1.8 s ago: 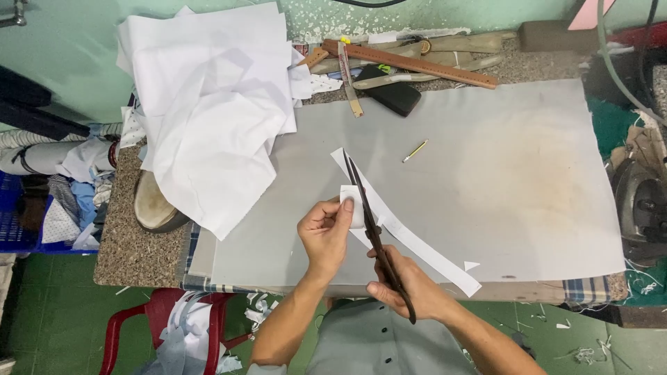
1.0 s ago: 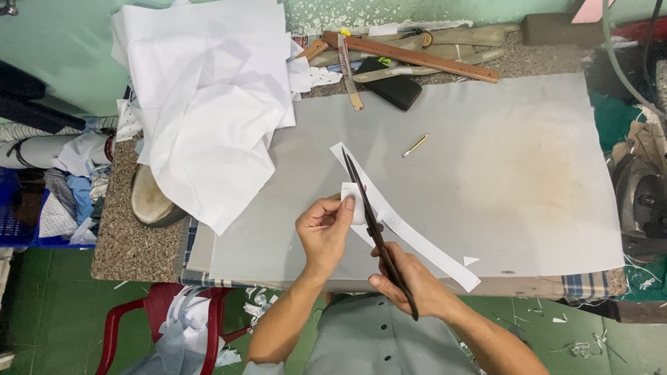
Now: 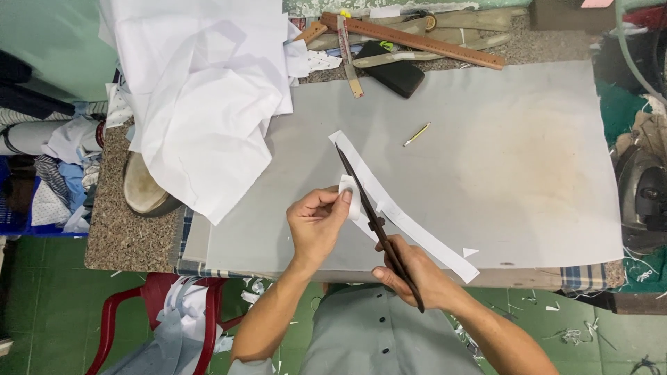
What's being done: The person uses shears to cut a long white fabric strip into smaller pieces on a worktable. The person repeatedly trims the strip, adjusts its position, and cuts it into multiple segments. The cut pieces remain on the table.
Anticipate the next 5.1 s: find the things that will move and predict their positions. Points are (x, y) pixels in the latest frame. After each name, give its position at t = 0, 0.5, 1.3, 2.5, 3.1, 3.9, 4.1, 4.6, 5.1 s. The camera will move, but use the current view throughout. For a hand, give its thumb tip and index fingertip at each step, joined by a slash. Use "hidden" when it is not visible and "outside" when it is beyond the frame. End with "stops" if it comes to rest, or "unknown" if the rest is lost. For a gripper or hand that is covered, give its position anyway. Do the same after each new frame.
large dark tailor shears: (375, 224) (376, 224) (378, 227) (378, 225) (470, 130) (321, 151) (373, 211) (405, 223) (405, 220)
folded white fabric strip: (352, 205) (352, 206) (348, 209) (345, 208) (398, 212) (318, 188) (335, 216) (336, 212) (339, 218)
left hand: (347, 195)/(346, 206) (347, 194)/(346, 202) (346, 196)/(342, 204) (342, 194)/(333, 206) (411, 188)/(422, 164) (343, 288)/(350, 282) (296, 272)/(297, 271) (363, 248)/(353, 220) (376, 278)/(370, 245)
right hand: (374, 271)/(377, 254) (377, 270)/(380, 255) (380, 271)/(383, 256) (381, 268)/(385, 256) (400, 214)/(427, 169) (313, 187)/(328, 164) (371, 244)/(382, 226) (398, 255)/(415, 247) (397, 254)/(413, 245)

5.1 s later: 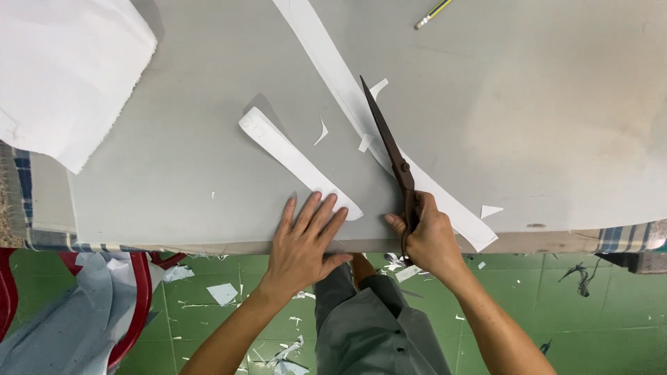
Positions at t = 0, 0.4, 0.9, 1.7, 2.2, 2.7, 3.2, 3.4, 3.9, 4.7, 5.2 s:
large dark tailor shears: (401, 167) (403, 168) (378, 162) (373, 160) (374, 161) (387, 193) (428, 296) (417, 291) (405, 275) (408, 277) (411, 276)
left hand: (356, 257)/(347, 208) (356, 257)/(347, 209) (358, 258)/(348, 211) (342, 242)/(325, 189) (340, 243)/(325, 190) (355, 261)/(348, 214) stops
right hand: (387, 219)/(410, 202) (387, 219)/(412, 203) (362, 211)/(390, 195) (358, 214)/(390, 193) (357, 215)/(389, 194) (381, 253)/(386, 238) (438, 352)/(438, 328) (433, 341)/(423, 327) (412, 322)/(407, 308) (414, 323)/(413, 314) (421, 321)/(417, 314)

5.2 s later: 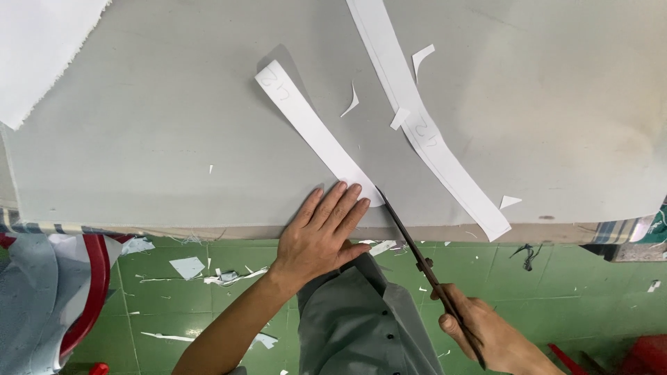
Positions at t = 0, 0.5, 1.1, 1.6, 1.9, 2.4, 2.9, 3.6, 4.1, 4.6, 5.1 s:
large dark tailor shears: (424, 265) (424, 262) (454, 260) (475, 260) (473, 254) (459, 254) (484, 239) outside hidden (572, 293) outside
folded white fabric strip: (317, 134) (316, 133) (322, 140) (282, 142) (327, 165) (324, 165) (303, 169) (428, 368) outside hidden hidden
left hand: (373, 248)/(367, 197) (374, 246)/(368, 197) (368, 215)/(371, 183) (355, 154)/(347, 155) (383, 197)/(383, 187) (379, 242)/(378, 190) (361, 200)/(354, 175) outside unknown
right hand: (440, 313)/(426, 302) (439, 313)/(429, 301) (461, 327)/(442, 299) (469, 330)/(450, 292) (463, 323)/(449, 287) (453, 317)/(442, 289) (440, 300)/(450, 266) (455, 333)/(527, 261) outside/(645, 337) outside/(448, 334) outside

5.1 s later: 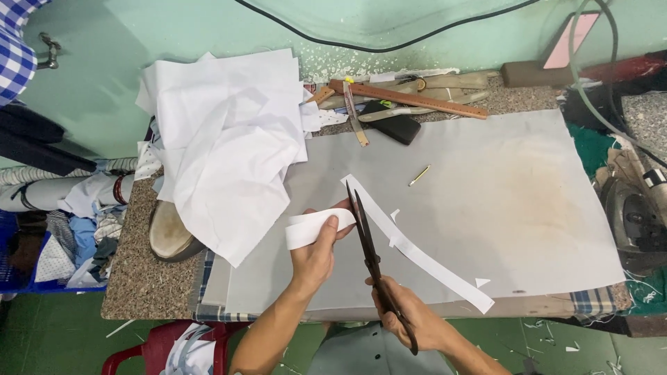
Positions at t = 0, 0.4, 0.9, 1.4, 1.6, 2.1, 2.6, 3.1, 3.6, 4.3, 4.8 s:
left hand: (332, 220)/(333, 215) (333, 221)/(328, 214) (338, 218)/(344, 212) (340, 215)/(349, 210) (340, 215)/(342, 210) (342, 216)/(350, 210) (342, 216)/(351, 212) (340, 218)/(343, 215) (340, 219)/(342, 213) (338, 218)/(345, 214) (337, 221)/(338, 218)
right hand: (384, 313)/(363, 290) (365, 308)/(364, 285) (370, 310)/(371, 288) (374, 305)/(374, 287) (374, 303)/(376, 288) (377, 308)/(374, 286) (377, 307)/(377, 288) (379, 307)/(378, 289) (380, 307)/(380, 289) stops

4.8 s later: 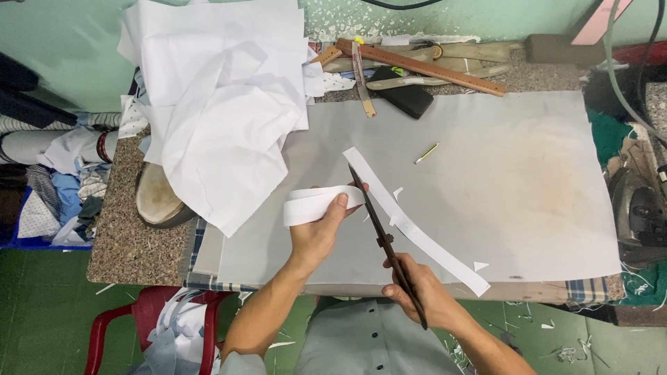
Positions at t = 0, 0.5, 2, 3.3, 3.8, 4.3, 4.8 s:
large dark tailor shears: (385, 241) (386, 241) (474, 237) (450, 219) (496, 249) (502, 288) (489, 293)
folded white fabric strip: (321, 203) (320, 203) (376, 126) stops
long curved white fabric strip: (407, 227) (407, 227) (450, 257) (331, 217) (353, 222) (358, 223) (364, 225)
left hand: (343, 197)/(343, 194) (343, 197)/(350, 198) (446, 221)/(453, 220) (399, 272)/(371, 251) (452, 269)/(417, 256) (446, 282)/(449, 278) (443, 274)/(451, 277)
right hand: (383, 288)/(384, 270) (384, 287)/(386, 271) (449, 280)/(463, 261) (458, 246)/(455, 247) (526, 277)/(515, 271) (538, 314)/(524, 311) (517, 318)/(508, 316)

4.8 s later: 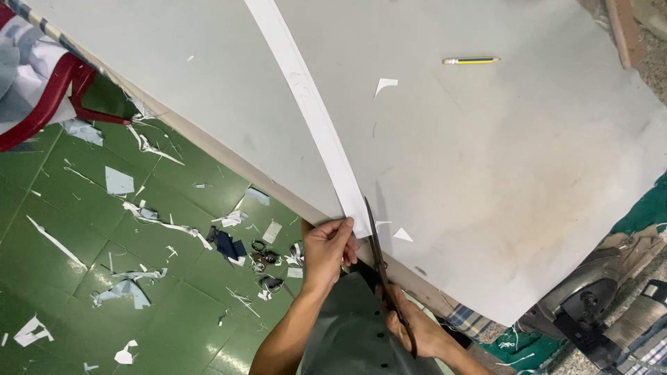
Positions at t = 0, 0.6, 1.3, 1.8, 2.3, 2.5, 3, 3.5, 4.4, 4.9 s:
large dark tailor shears: (380, 267) (382, 262) (380, 242) (377, 238) (378, 238) (370, 223) (362, 204) (349, 173) (334, 141) (326, 123)
long curved white fabric strip: (305, 94) (306, 95) (308, 97) (305, 94) (305, 92) (305, 94) (305, 95) (296, 82) (288, 64) (284, 61)
left hand: (350, 220)/(357, 228) (351, 220)/(356, 225) (352, 222)/(358, 229) (328, 164)/(315, 129) (330, 163)/(316, 126) (329, 162)/(316, 126) (325, 159)/(314, 124) (303, 124)/(289, 91) (292, 79)/(277, 36) (289, 77)/(277, 35)
right hand: (384, 309)/(377, 296) (383, 301)/(387, 308) (383, 285)/(383, 282) (379, 280)/(383, 281) (382, 280)/(381, 278) (371, 264)/(368, 258) (358, 243)/(369, 250) (344, 212)/(354, 222) (329, 177)/(340, 187) (322, 156)/(328, 166)

